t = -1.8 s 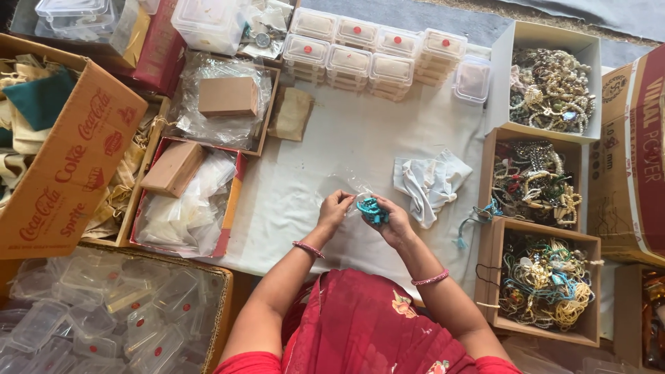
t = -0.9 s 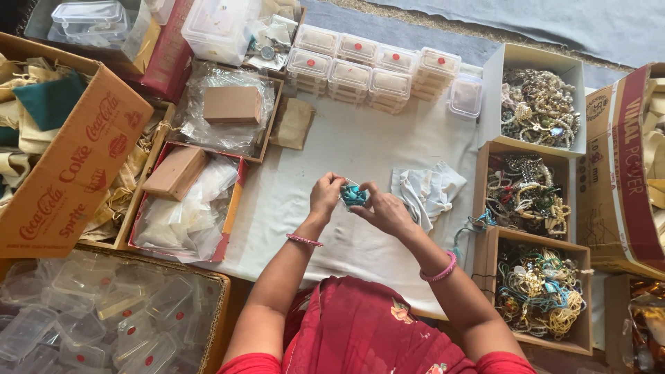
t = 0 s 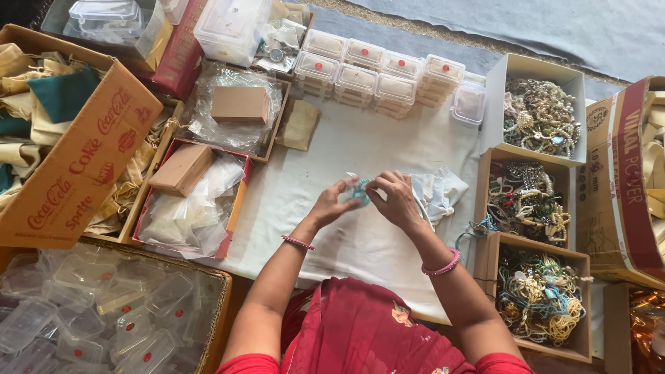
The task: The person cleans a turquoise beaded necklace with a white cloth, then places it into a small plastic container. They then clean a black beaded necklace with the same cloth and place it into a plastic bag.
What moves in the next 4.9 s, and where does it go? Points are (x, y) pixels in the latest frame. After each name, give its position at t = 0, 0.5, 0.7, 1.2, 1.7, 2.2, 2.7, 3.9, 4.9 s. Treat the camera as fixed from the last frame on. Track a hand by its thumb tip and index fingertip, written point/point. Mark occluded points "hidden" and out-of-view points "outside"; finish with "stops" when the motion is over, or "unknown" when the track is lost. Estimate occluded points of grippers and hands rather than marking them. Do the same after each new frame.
turquoise beaded necklace: (359, 192) (365, 200) (359, 200) (359, 200) hidden hidden hidden hidden (347, 177)
small clear plastic bag: (356, 190) (361, 196) (353, 199) (353, 199) hidden hidden hidden hidden (346, 179)
tall clear lidded plastic box: (232, 29) (232, 29) (232, 29) (232, 29) (225, 10) (235, 5) (237, 20) stops
left hand: (361, 202)/(358, 178) (347, 190)/(354, 183) (309, 180)/(316, 170) (199, 91)/(197, 82) (187, 72)/(187, 71) (193, 71)/(190, 72) (184, 78)/(189, 82) (163, 70)/(177, 76) (278, 163)/(285, 162)
right hand: (368, 192)/(368, 188) (370, 198)/(368, 193) (338, 236)/(344, 228) (256, 91)/(258, 78) (232, 51)/(236, 21) (232, 39)/(236, 4) (145, 1)/outside (204, 53)/(206, 62) (318, 197)/(323, 175)

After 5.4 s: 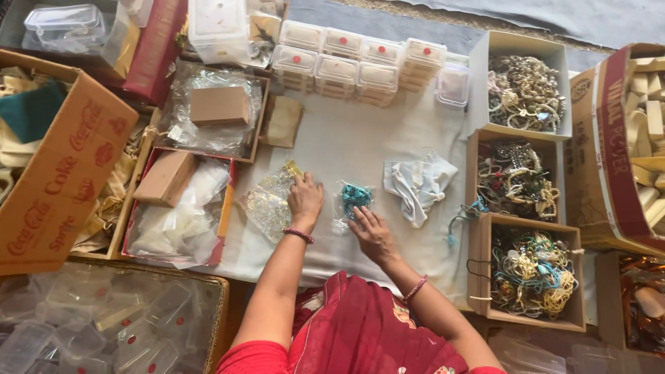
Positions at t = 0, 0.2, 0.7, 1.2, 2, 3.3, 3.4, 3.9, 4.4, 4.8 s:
turquoise beaded necklace: (355, 197) (357, 198) (368, 188) (357, 217) (369, 200) (326, 195) (322, 192) (324, 209) (360, 213) (363, 205)
small clear plastic bag: (351, 206) (354, 208) (369, 184) (358, 216) (374, 200) hidden hidden hidden hidden hidden
gold-patterned zip pouch: (272, 199) (290, 189) (303, 194) (323, 195) (342, 183) (319, 184) (318, 182) (330, 204) (363, 208) (369, 169)
left hand: (321, 185)/(308, 177) (318, 194)/(313, 183) (330, 203)/(327, 204) (349, 194)/(344, 197) (349, 206)/(352, 195) (319, 197)/(323, 195) (311, 193)/(314, 192) (309, 192)/(307, 192) (339, 203)/(339, 200) (340, 173)/(339, 169)
right hand: (357, 233)/(351, 219) (360, 240)/(354, 219) (379, 193)/(375, 187) (366, 210)/(362, 210) (376, 204)/(377, 192) (357, 200)/(351, 194) (354, 198)/(346, 192) (364, 208)/(359, 203) (389, 212)/(390, 202) (393, 184)/(398, 179)

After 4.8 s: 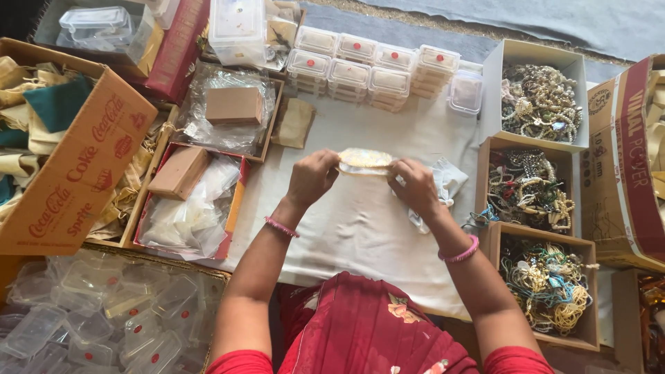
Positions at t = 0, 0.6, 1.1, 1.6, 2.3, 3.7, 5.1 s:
turquoise beaded necklace: (359, 198) (365, 189) (363, 196) hidden hidden (346, 213) (358, 216)
gold-patterned zip pouch: (365, 162) (362, 200) (362, 209) (371, 194) (362, 202) (366, 203) (359, 195)
left hand: (336, 165)/(335, 160) (337, 218)/(348, 195) (339, 225)/(356, 209) (351, 189)/(357, 185) (359, 204)/(361, 197) (338, 199)/(339, 183) (353, 210)/(346, 201)
right hand: (389, 178)/(393, 173) (375, 222)/(365, 202) (385, 232)/(377, 219) (391, 197)/(390, 194) (365, 203)/(368, 198) (391, 185)/(389, 184) (355, 204)/(352, 195)

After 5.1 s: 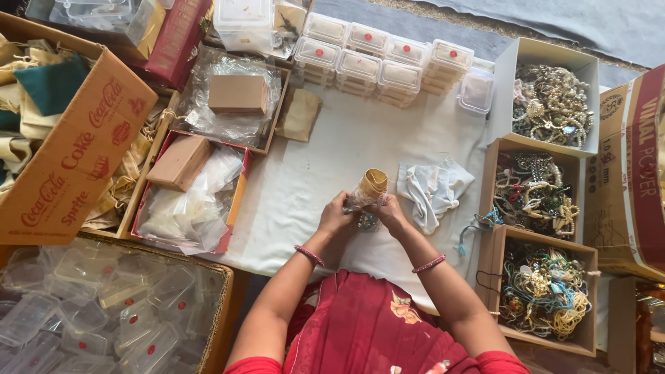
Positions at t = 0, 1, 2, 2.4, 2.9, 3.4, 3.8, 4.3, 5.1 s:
turquoise beaded necklace: (366, 219) (359, 204) (352, 221) (355, 221) (359, 220) (363, 220) (346, 201) (347, 190) (305, 82)
gold-patterned zip pouch: (368, 197) (360, 188) (347, 211) (360, 214) (364, 212) (362, 214) (355, 198) (349, 190) (307, 82)
left hand: (361, 212)/(354, 203) (353, 209)/(343, 179) (332, 194)/(334, 186) (331, 209)/(339, 200) (351, 221)/(357, 209) (354, 209)/(353, 200) (342, 196)/(334, 185) (338, 169)/(340, 165) (306, 101)/(305, 88)
right hand: (364, 207)/(361, 198) (363, 189)/(364, 174) (365, 211)/(363, 205) (379, 232)/(373, 220) (375, 229)/(367, 212) (376, 209)/(370, 200) (352, 227)/(358, 196) (355, 192)/(361, 186) (317, 107)/(315, 101)

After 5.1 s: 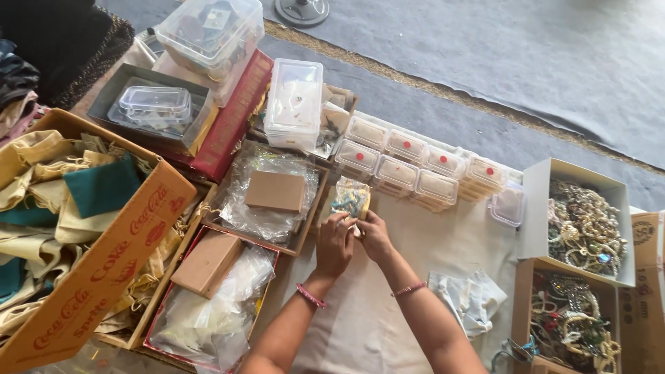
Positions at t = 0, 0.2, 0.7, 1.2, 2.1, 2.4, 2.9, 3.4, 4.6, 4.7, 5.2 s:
turquoise beaded necklace: (349, 202) (335, 199) (329, 199) (335, 216) (351, 215) stops
gold-patterned zip pouch: (350, 201) (337, 199) (334, 200) (336, 217) (352, 217) stops
black beaded necklace: hidden hidden hidden hidden hidden hidden hidden outside (454, 355) (455, 360) (472, 356)
left hand: (352, 229)/(353, 217) (332, 235)/(334, 213) (334, 239)/(330, 220) (342, 242)/(325, 226) (366, 299)/(358, 284) (394, 307)/(389, 294) (418, 318)/(413, 304) outside (484, 338)/(485, 319) (464, 335)/(473, 317) (476, 359)/(484, 350)
right hand: (355, 221)/(352, 212) (342, 212)/(341, 204) (336, 221)/(334, 202) (414, 300)/(426, 279) outside outside outside outside outside/(532, 371) outside outside/(541, 357)

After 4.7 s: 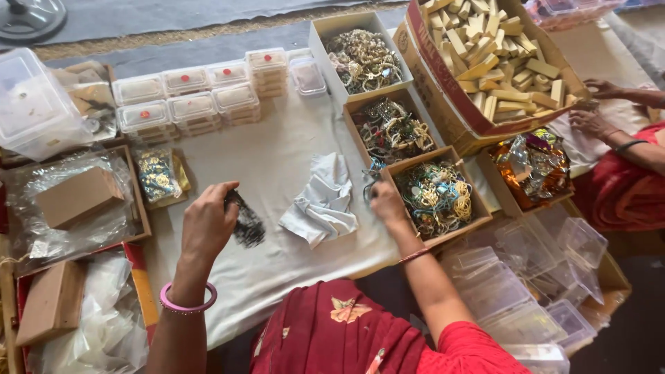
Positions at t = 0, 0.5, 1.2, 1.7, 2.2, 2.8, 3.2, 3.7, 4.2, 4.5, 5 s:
black beaded necklace: (244, 220) (262, 208) (295, 219) (301, 218) (283, 222) (274, 216) (265, 221) (239, 233) (263, 226) (271, 219) (288, 206)
white cloth: (321, 202) (321, 202) (351, 200) (350, 205) (354, 206) (354, 206) (368, 202) (260, 230) (309, 207) (249, 225) (343, 193)
left hand: (236, 198)/(236, 181) (265, 208)/(268, 198) (248, 228)/(251, 224) (279, 229)/(279, 225) (282, 195)/(276, 190) (256, 198)/(255, 195) (226, 238)/(224, 236) (226, 243)/(221, 238) (218, 242)/(217, 240) (216, 241)/(218, 238) (279, 184)/(282, 176)
right hand: (376, 195)/(374, 191) (348, 204)/(355, 177) (357, 210)/(353, 205) (342, 229)/(341, 204) (303, 209)/(303, 205) (300, 218)/(296, 218) (346, 237)/(347, 196) (253, 232)/(244, 226) (311, 197)/(312, 186) (233, 249)/(216, 239) (342, 214)/(337, 200)

